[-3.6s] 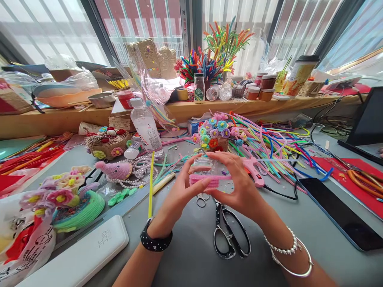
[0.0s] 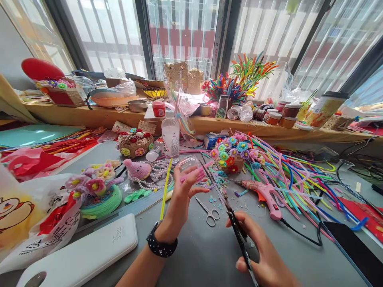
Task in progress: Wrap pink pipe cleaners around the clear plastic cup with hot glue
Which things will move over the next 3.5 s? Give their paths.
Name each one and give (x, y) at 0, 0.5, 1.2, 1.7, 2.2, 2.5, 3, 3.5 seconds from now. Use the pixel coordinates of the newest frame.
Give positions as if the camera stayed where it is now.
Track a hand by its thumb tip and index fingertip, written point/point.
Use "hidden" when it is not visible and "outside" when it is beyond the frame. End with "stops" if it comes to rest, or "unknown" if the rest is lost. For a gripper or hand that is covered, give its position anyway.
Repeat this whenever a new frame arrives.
clear plastic cup: (190, 169) (194, 171) (200, 175) (199, 173) (204, 176) (204, 176) (206, 179) (208, 180)
pink pipe cleaner: (196, 175) (200, 182) (205, 182) (204, 181) (208, 184) (208, 185) (210, 187) (211, 187)
left hand: (199, 172)/(189, 159) (207, 175)/(196, 161) (211, 178)/(201, 166) (212, 178)/(202, 166) (216, 181)/(203, 166) (216, 181)/(204, 168) (218, 183)/(207, 171) (219, 185)/(207, 172)
right hand: (232, 264)/(227, 223) (227, 260)/(230, 224) (227, 251)/(235, 228) (231, 251)/(231, 229) (227, 251)/(237, 238) (230, 251)/(240, 242) (225, 254)/(237, 240) (229, 248)/(241, 245)

